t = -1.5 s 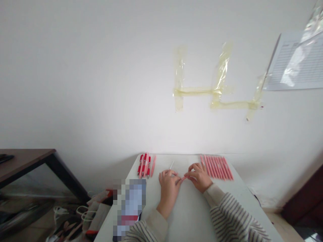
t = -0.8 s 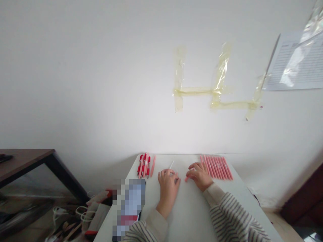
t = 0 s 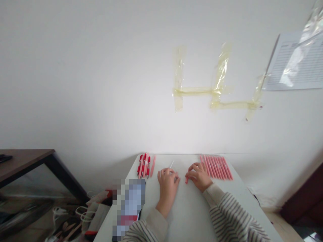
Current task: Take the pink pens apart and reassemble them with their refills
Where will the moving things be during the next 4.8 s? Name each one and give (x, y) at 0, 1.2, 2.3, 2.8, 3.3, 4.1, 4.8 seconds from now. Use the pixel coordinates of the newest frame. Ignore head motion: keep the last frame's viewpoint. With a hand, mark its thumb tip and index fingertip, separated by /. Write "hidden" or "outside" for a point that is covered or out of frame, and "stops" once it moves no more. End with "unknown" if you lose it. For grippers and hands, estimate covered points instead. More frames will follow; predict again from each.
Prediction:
white pen refill: (171, 166) (171, 167) (172, 167) (172, 167) (177, 168) (181, 171) (184, 169)
left hand: (178, 178)/(179, 178) (165, 176)/(166, 173) (167, 174)/(167, 173) (167, 174)/(167, 173) (170, 174)/(172, 172) (171, 175)/(173, 172) (168, 175)/(171, 172)
right hand: (189, 176)/(185, 177) (191, 174)/(189, 172) (186, 176)/(183, 174) (186, 176)/(183, 173) (190, 170)/(188, 166) (191, 169)/(188, 168) (194, 167)/(191, 166)

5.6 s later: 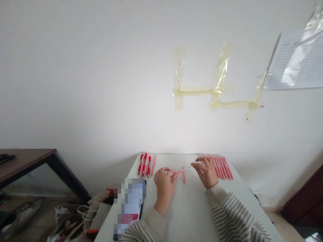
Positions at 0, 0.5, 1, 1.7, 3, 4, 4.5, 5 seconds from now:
pink pen lower barrel: (177, 173) (175, 172) (174, 172) (165, 171) hidden hidden hidden hidden
white pen refill: (185, 169) (186, 167) (186, 167) (188, 166) (183, 171) (180, 170) (173, 171) (174, 172)
left hand: (174, 176)/(175, 174) (172, 175)/(174, 173) (172, 174)/(174, 172) (163, 173)/(163, 173) (177, 175)/(177, 171) (174, 173)/(175, 174) (169, 177)/(171, 178) (173, 179)/(173, 180)
right hand: (195, 165)/(191, 165) (196, 164)/(193, 163) (196, 164)/(194, 163) (197, 164)/(194, 162) (193, 167)/(190, 166) (192, 168)/(188, 163) (192, 171)/(188, 167) (192, 171)/(188, 168)

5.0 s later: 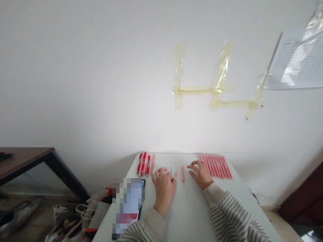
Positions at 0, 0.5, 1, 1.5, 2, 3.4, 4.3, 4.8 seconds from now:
pink pen lower barrel: hidden hidden hidden (164, 170) (165, 171) (179, 177) (182, 174) (181, 173)
left hand: (172, 179)/(172, 179) (174, 180)/(174, 180) (170, 175)/(170, 176) (163, 174)/(162, 171) (162, 174)/(161, 173) (180, 177)/(180, 177) (177, 176)/(178, 174) (177, 174)/(178, 173)
right hand: (191, 171)/(187, 167) (191, 171)/(187, 167) (191, 171)/(187, 167) (191, 171)/(187, 167) (191, 171)/(188, 168) (184, 175)/(182, 173) (188, 171)/(185, 170) (187, 172)/(184, 170)

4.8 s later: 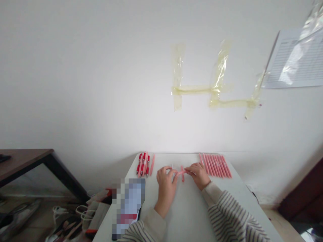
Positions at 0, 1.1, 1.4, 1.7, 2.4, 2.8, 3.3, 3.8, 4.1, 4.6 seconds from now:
pink pen lower barrel: (181, 173) (181, 173) (180, 173) (180, 173) (179, 172) (168, 169) (163, 170) stops
left hand: (177, 174)/(178, 173) (176, 174)/(177, 173) (176, 174)/(177, 172) (176, 173)/(177, 172) (173, 173)/(175, 171) (166, 172)/(166, 171) (160, 175)/(159, 174) stops

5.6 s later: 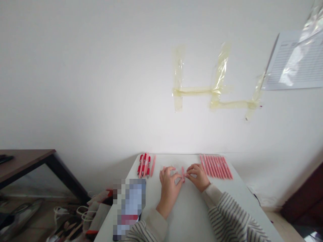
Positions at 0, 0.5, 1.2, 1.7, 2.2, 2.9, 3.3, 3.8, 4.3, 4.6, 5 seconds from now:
left hand: (182, 179)/(182, 179) (180, 178)/(182, 177) (167, 176)/(169, 176) (167, 176)/(168, 175) (167, 176)/(168, 175) (167, 175)/(167, 174) (168, 175)/(167, 174) (168, 175)/(168, 174) (166, 175)/(167, 172) (165, 174)/(166, 171) (164, 172)/(165, 171)
right hand: (185, 174)/(185, 176) (184, 175)/(185, 177) (188, 173)/(185, 171) (190, 174)/(187, 169) (190, 174)/(186, 169) (190, 174)/(186, 169) (190, 174)/(186, 170) (185, 165)/(178, 165) (175, 167)/(171, 168) (173, 168)/(171, 170) (178, 163)/(177, 165)

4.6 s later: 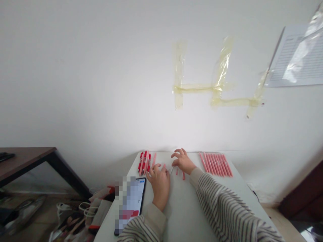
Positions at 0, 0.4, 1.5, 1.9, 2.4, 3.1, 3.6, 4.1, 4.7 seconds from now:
white pen refill: (172, 171) (174, 169) (181, 167) (182, 167) (181, 168) (181, 170) (181, 170) (184, 168) (186, 166)
left hand: (166, 171)/(166, 169) (164, 170)/(165, 169) (167, 170)/(168, 169) (166, 170)/(168, 169) (169, 170)/(170, 169) (171, 172)/(174, 171) (172, 172)/(174, 171) (169, 172)/(170, 168) (163, 172)/(161, 171)
right hand: (174, 165)/(172, 167) (178, 161)/(177, 163) (190, 165)/(188, 167) (190, 166)/(188, 167) (189, 166)/(187, 167) (191, 167)/(188, 167) stops

